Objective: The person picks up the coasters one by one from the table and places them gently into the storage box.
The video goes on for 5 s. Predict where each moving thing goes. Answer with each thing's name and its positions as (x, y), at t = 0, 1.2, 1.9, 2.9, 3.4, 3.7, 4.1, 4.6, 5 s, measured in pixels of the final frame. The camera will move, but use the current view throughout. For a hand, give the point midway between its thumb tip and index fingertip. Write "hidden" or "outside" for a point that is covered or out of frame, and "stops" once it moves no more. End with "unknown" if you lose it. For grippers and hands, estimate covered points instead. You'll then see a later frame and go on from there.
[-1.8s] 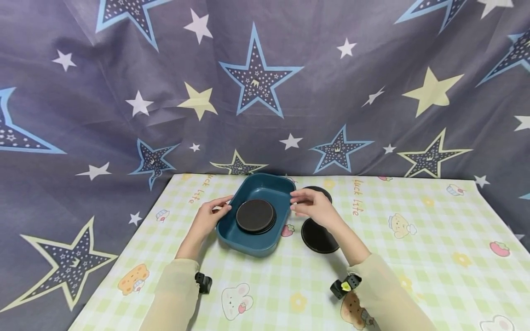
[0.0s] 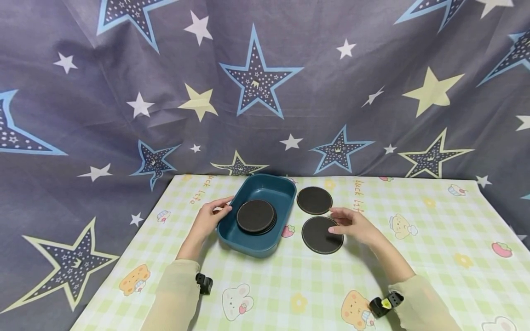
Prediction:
round black coaster: (322, 234) (322, 235) (322, 236) (320, 233) (319, 232) (318, 232) (317, 228) (315, 219) (316, 211)
right hand: (322, 218) (324, 232) (323, 234) (325, 225) (326, 222) (326, 221) (326, 218) (325, 210) (325, 203)

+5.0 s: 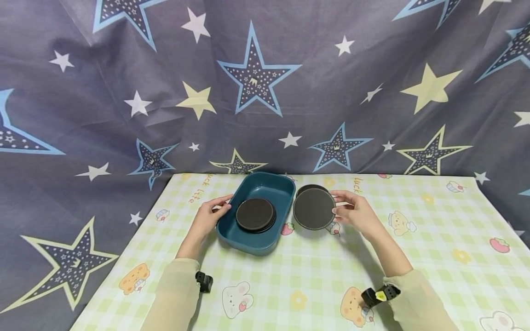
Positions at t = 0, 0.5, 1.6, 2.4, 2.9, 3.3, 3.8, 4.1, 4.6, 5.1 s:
round black coaster: (315, 209) (310, 202) (277, 202) (261, 207) (255, 209) (255, 210) stops
right hand: (324, 201) (320, 195) (286, 194) (266, 196) (263, 197) (260, 196) (260, 197) (263, 194) (277, 188) (291, 186)

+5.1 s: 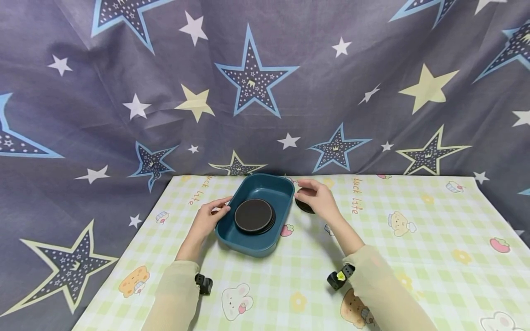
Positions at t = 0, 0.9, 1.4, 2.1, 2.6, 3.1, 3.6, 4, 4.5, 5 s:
right hand: (290, 187) (309, 185) (315, 189) (315, 194) (313, 197) (312, 198) (316, 194) (321, 196) (322, 194) (323, 192)

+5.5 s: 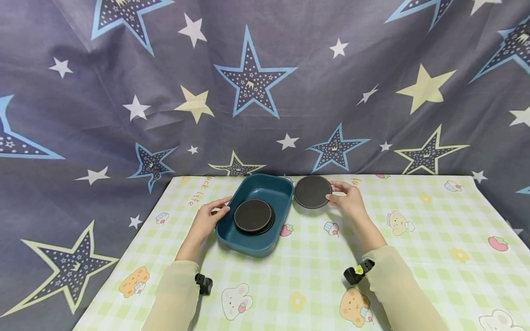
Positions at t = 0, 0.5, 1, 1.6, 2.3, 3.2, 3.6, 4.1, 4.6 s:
round black coaster: (313, 191) (314, 188) (309, 187) (296, 190) (282, 196) (269, 203) (263, 207) (258, 208) (255, 209)
right hand: (321, 189) (322, 185) (317, 185) (304, 187) (289, 191) (275, 194) (270, 196) (267, 196) (262, 196)

